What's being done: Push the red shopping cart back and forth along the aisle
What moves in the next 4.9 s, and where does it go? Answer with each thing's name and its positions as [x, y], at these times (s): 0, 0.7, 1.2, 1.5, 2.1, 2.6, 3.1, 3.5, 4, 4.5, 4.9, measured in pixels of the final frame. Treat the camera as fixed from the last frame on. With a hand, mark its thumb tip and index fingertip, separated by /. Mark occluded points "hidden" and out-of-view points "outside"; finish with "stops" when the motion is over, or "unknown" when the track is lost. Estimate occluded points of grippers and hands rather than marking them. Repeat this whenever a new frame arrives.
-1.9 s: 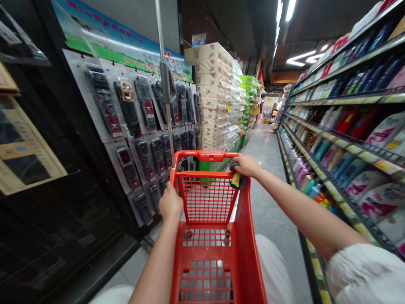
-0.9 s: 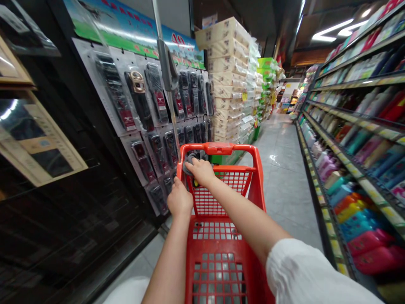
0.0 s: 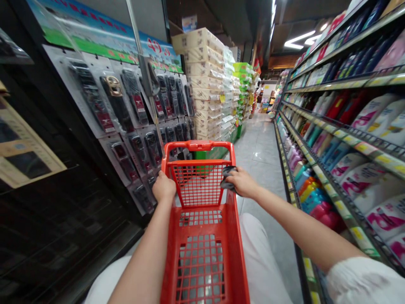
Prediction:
small red shopping cart: [202, 220] [201, 214] [197, 211] [199, 213] [199, 219] [195, 209] stops
gray and yellow cleaning cloth: [228, 178] [210, 164] [173, 162] [161, 168] [173, 207] [169, 181] [168, 181] [168, 181] [167, 181] [167, 180] [171, 196]
left hand: [166, 180]/[164, 175] [165, 178]/[165, 176] [159, 180]/[162, 175] [149, 182]/[164, 176] [141, 183]/[159, 171] [143, 182]/[161, 172] [142, 182]/[160, 171] [142, 182]/[161, 171] [138, 183]/[157, 171] [143, 182]/[160, 172] [143, 183]/[159, 172]
right hand: [230, 186]/[228, 185] [214, 163]/[209, 155] [172, 166]/[169, 163] [165, 173]/[157, 164] [175, 205]/[165, 199] [165, 184]/[166, 179] unknown

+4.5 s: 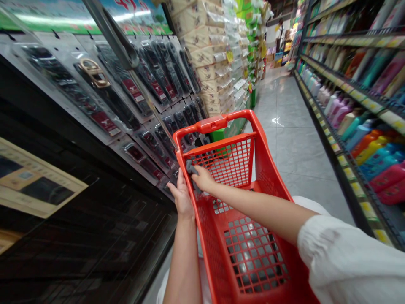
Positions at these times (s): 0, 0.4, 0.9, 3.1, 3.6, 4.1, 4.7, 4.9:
gray and yellow cleaning cloth: [192, 171] [201, 186] hidden [215, 203] [234, 189] [240, 150] [240, 150] [243, 149]
right hand: [193, 176]/[187, 173] [202, 194]/[197, 188] unknown

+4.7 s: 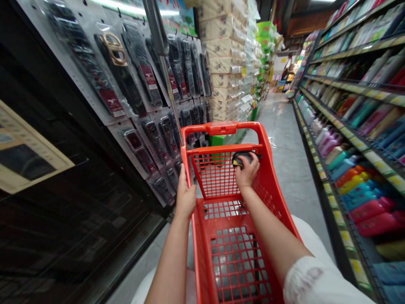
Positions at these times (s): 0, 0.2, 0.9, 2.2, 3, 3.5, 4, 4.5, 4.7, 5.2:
gray and yellow cleaning cloth: [242, 160] [245, 159] [203, 177] [244, 179] [229, 163] [220, 199] [206, 170] [242, 195] [226, 201] [209, 211]
right hand: [239, 165]/[236, 158] [239, 167]/[243, 155] [205, 187]/[198, 187] [242, 190]/[244, 175] [230, 173]/[231, 160] [220, 200]/[216, 197] [206, 177]/[199, 173] [241, 196]/[239, 197] [228, 203]/[225, 201] [210, 214]/[205, 213]

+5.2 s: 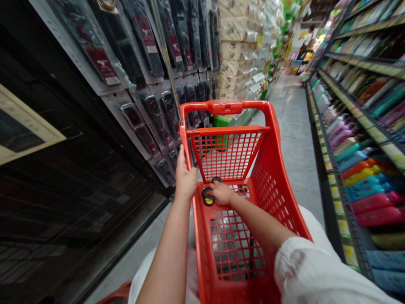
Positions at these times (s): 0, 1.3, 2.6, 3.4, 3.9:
small red shopping cart: [233, 193] [230, 192] [236, 191] [246, 198] [240, 196]
gray and yellow cleaning cloth: [210, 194] [236, 185] [218, 210] [247, 199] [263, 268]
left hand: [196, 169]/[184, 143] [194, 168]/[180, 144] [191, 170]/[175, 147] [200, 180]/[181, 156] [196, 175]/[179, 152]
right hand: [211, 197]/[206, 195] [235, 185]/[232, 184] [225, 208]/[216, 206] [256, 207]/[249, 200] [266, 276]/[260, 273]

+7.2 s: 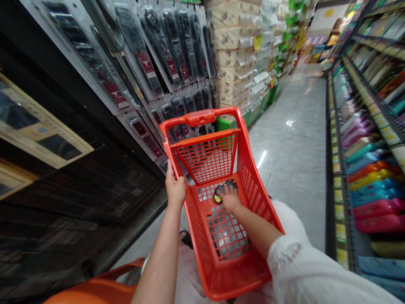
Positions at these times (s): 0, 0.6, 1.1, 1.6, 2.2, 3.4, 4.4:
gray and yellow cleaning cloth: [222, 193] [203, 207] [192, 196] [192, 198] [188, 191] [193, 203] [188, 178]
left hand: [184, 175]/[170, 157] [185, 174]/[171, 157] [179, 168]/[171, 158] [170, 170]/[170, 160] [163, 174]/[171, 162] [174, 170]/[175, 161] [177, 171]/[176, 163]
right hand: [224, 201]/[218, 192] [205, 209]/[197, 203] [189, 193]/[188, 181] [187, 191]/[184, 187] [185, 188]/[183, 179] [189, 197]/[188, 190] [186, 183]/[181, 175]

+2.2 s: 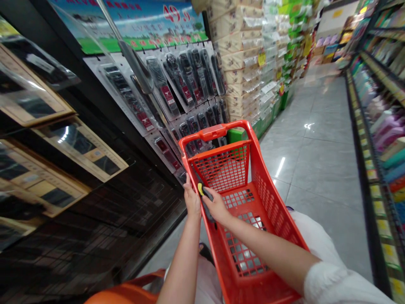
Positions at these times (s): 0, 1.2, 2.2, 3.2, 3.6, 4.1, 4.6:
gray and yellow cleaning cloth: [206, 199] [211, 211] [205, 187] [219, 234] [226, 255] [223, 255] [224, 278]
left hand: [184, 184]/[189, 173] [193, 180]/[193, 172] [195, 181]/[194, 173] [200, 180]/[197, 171] stops
right hand: [202, 197]/[201, 189] [206, 206]/[206, 199] [203, 192]/[198, 185] [212, 227]/[207, 224] [222, 253]/[217, 247] [215, 255]/[213, 239] [222, 299]/[216, 286]

